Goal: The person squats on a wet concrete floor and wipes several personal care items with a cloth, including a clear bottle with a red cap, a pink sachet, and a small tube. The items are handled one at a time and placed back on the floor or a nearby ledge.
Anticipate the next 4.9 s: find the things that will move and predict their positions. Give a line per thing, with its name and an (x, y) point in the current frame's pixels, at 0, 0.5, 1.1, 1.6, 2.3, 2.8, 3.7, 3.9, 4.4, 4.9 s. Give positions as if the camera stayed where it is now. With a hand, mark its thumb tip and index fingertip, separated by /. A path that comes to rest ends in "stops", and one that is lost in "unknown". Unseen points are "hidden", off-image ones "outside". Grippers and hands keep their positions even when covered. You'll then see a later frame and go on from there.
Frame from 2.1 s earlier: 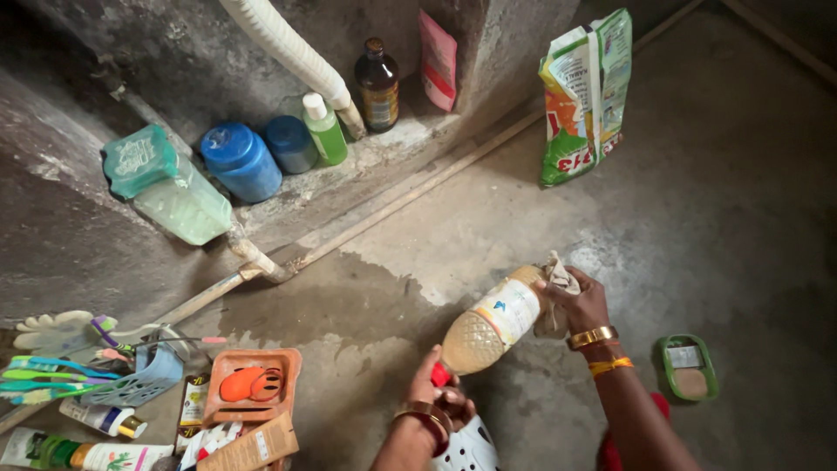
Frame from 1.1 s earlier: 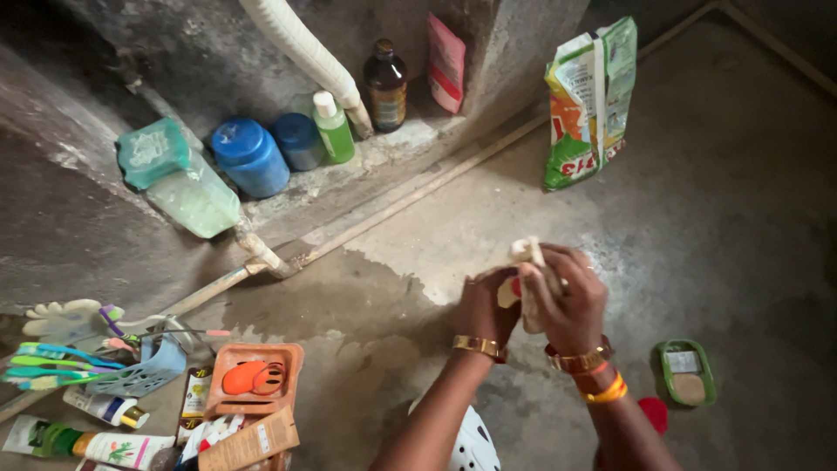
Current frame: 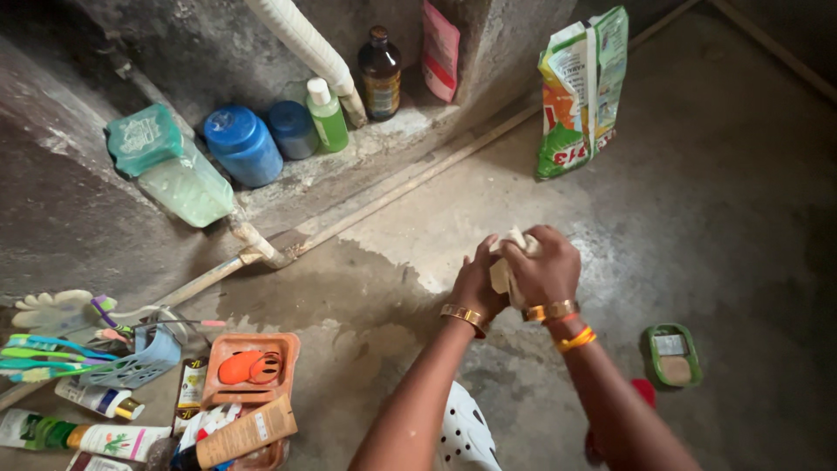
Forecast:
clear bottle with red cap: (501, 276) (516, 276) (497, 276) (511, 272) (513, 274) (509, 274) (479, 305) (461, 317) (488, 313) (478, 308)
beige wiping cloth: (514, 259) (533, 290) (508, 249) (552, 251) (542, 285) (534, 280) (500, 267) (465, 282) (499, 277) (490, 271)
left hand: (523, 291)/(501, 238) (519, 299)/(498, 236) (518, 296)/(504, 242) (516, 305)/(505, 241) (514, 305)/(508, 238) (512, 298)/(494, 226) (466, 309)/(450, 269) (439, 309)/(415, 280) (483, 309)/(470, 253) (474, 333)/(455, 270)
right hand: (507, 244)/(522, 241) (522, 284)/(533, 261) (505, 246)/(515, 243) (550, 238)/(543, 241) (555, 260)/(542, 260) (534, 267)/(531, 266) (496, 266)/(485, 267) (463, 280)/(453, 278) (503, 267)/(499, 264) (488, 272)/(488, 264)

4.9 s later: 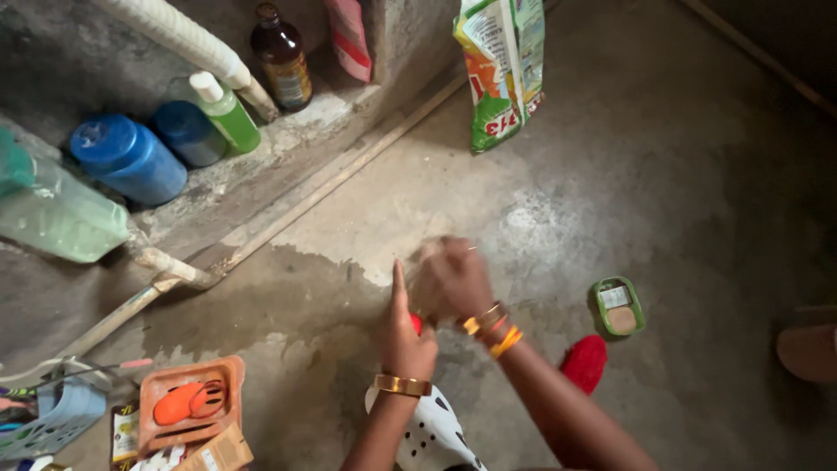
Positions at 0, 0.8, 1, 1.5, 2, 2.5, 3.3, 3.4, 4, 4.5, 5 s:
clear bottle with red cap: (424, 301) (450, 299) (432, 290) (442, 249) (407, 275) (370, 216) (358, 192) (359, 191) (356, 199) (353, 199) (364, 186)
beige wiping cloth: (430, 262) (484, 259) (490, 274) (460, 240) (398, 220) (352, 156) (344, 143) (354, 136) (344, 146) (338, 156) (358, 187)
left hand: (424, 327)/(395, 267) (439, 344)/(425, 290) (417, 313)/(400, 279) (425, 256)/(424, 239) (410, 324)/(351, 285) (372, 353)/(307, 318) (386, 214)/(314, 157) (381, 211)/(322, 160) (374, 218)/(340, 174) (377, 216)/(343, 179) (366, 192)/(357, 169)
right hand: (428, 263)/(427, 254) (476, 248)/(475, 256) (483, 244)/(471, 253) (445, 209)/(450, 228) (405, 239)/(413, 222) (360, 169)/(363, 150) (340, 162)/(349, 152) (352, 151)/(366, 148) (340, 150)/(355, 146) (344, 172)/(350, 156) (356, 185)/(367, 157)

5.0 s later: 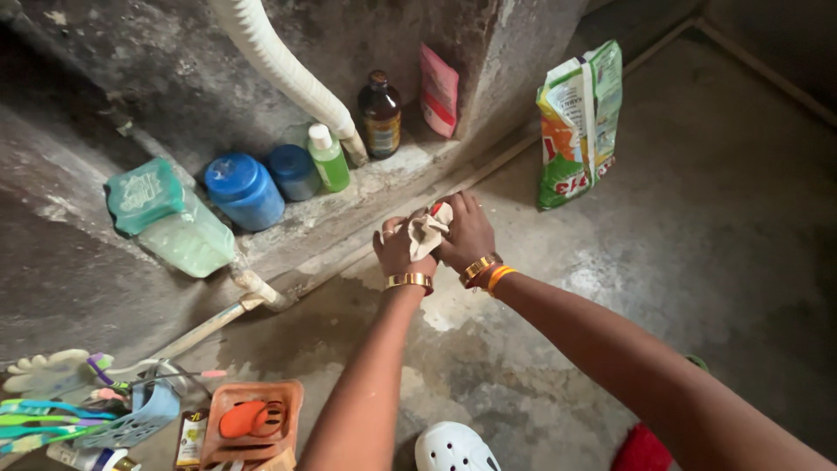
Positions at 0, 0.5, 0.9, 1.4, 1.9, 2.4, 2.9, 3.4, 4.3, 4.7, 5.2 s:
clear bottle with red cap: (432, 229) (428, 248) (406, 300) (424, 286) (427, 313) (413, 275) (430, 256) (440, 251) (443, 238) (441, 228) (436, 209)
beige wiping cloth: (428, 230) (483, 228) (401, 261) (365, 319) (413, 266) (426, 245) (450, 213) (463, 202) (470, 261) (488, 218) (435, 117)
left hand: (432, 234)/(426, 212) (443, 266)/(418, 222) (413, 315)/(396, 283) (431, 342)/(419, 339) (434, 355)/(408, 311) (435, 285)/(417, 301) (439, 184)/(430, 227) (462, 171)/(446, 202) (453, 172)/(430, 205) (448, 173)/(428, 209) (444, 179)/(431, 209)
right hand: (426, 228)/(439, 203) (458, 243)/(460, 232) (415, 281)/(414, 274) (381, 334)/(384, 310) (424, 302)/(415, 283) (425, 250)/(417, 245) (447, 235)/(446, 207) (444, 231)/(450, 198) (450, 261)/(466, 246) (477, 223)/(480, 218) (440, 117)/(444, 98)

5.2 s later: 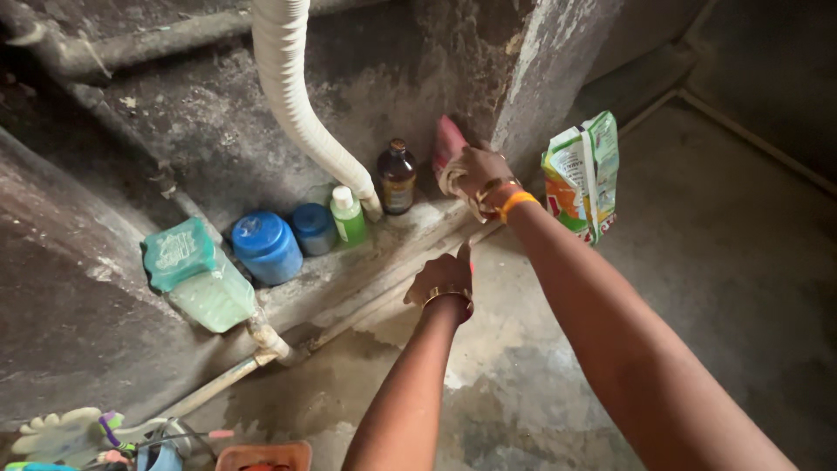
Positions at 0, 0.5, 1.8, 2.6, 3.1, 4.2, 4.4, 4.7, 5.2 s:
clear bottle with red cap: (464, 275) (470, 279) (447, 161) (435, 156) stops
beige wiping cloth: (454, 179) (531, 242) (536, 278) (534, 292) (573, 329) (431, 387) (449, 331) (445, 328) (435, 378)
pink refill pouch: (449, 147) (508, 224) (511, 260) (507, 272) (505, 357) (448, 343) (443, 360) (451, 375) (428, 345)
left hand: (466, 240)/(450, 268) (485, 275)/(470, 261) (454, 102)/(455, 98) (445, 204)/(457, 189) (482, 337)/(471, 340) (404, 369)/(449, 343) (426, 375)/(457, 348) (417, 379)/(449, 352) (421, 368)/(443, 350)
right hand: (459, 180)/(463, 162) (530, 233)/(533, 211) (532, 275)/(535, 248) (532, 295)/(526, 268) (562, 321)/(542, 311) (442, 406)/(436, 368) (451, 354)/(451, 325) (448, 351)/(453, 323) (440, 392)/(438, 367)

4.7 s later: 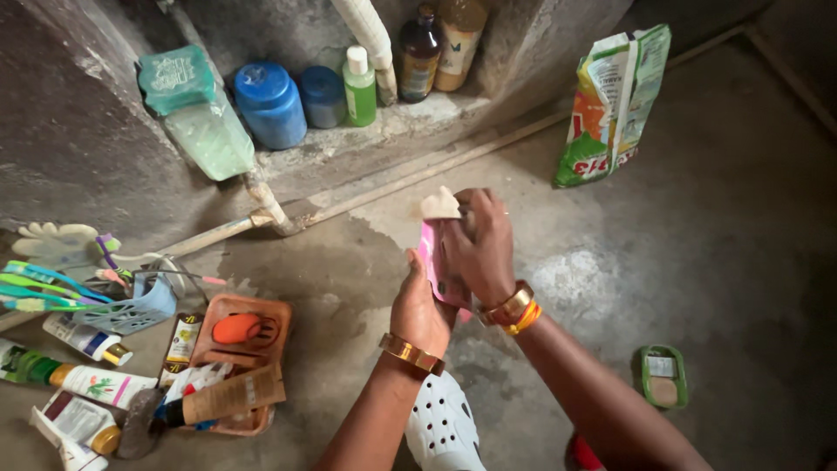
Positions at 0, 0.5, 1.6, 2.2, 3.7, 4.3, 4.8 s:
beige wiping cloth: (442, 207) (424, 246) (416, 238) (417, 215) (385, 282) (360, 248) (354, 309)
pink refill pouch: (438, 262) (422, 230) (422, 245) (405, 247) (368, 242) (334, 265) (323, 264)
left hand: (406, 253)/(441, 237) (411, 243)/(436, 233) (399, 254)/(427, 240) (380, 256)/(421, 236) (331, 262)/(414, 235) (296, 279)/(382, 239) (271, 289)/(360, 238)
right hand: (441, 229)/(451, 203) (426, 260)/(429, 236) (442, 259)/(447, 247) (425, 256)/(425, 241) (386, 313)/(375, 302) (387, 281)/(375, 267) (365, 347)/(344, 333)

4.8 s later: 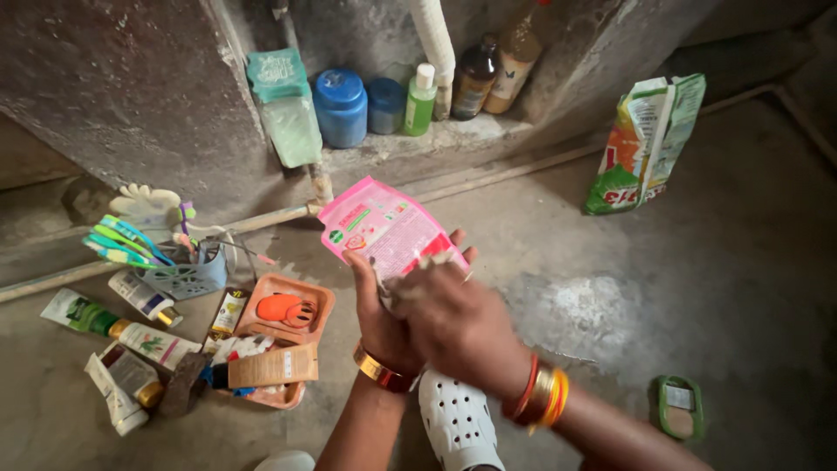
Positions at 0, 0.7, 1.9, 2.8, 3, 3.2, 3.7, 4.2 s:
beige wiping cloth: (418, 277) (412, 300) (460, 285) (474, 323) (419, 286) (479, 252) (444, 230) (431, 230)
pink refill pouch: (390, 238) (390, 244) (385, 242) (370, 244) (419, 214) (423, 246) (450, 211) (464, 222)
left hand: (345, 252)/(423, 221) (343, 242)/(412, 211) (361, 243)/(394, 205) (368, 250)/(398, 221) (393, 258)/(456, 231) (404, 266)/(449, 242) (414, 259)/(470, 248) (433, 258)/(478, 237)
right hand: (423, 314)/(409, 297) (431, 329)/(423, 320) (452, 287)/(454, 280) (466, 304)/(459, 288) (443, 288)/(445, 270) (471, 235)/(479, 221) (457, 287)/(459, 235) (461, 283)/(469, 235)

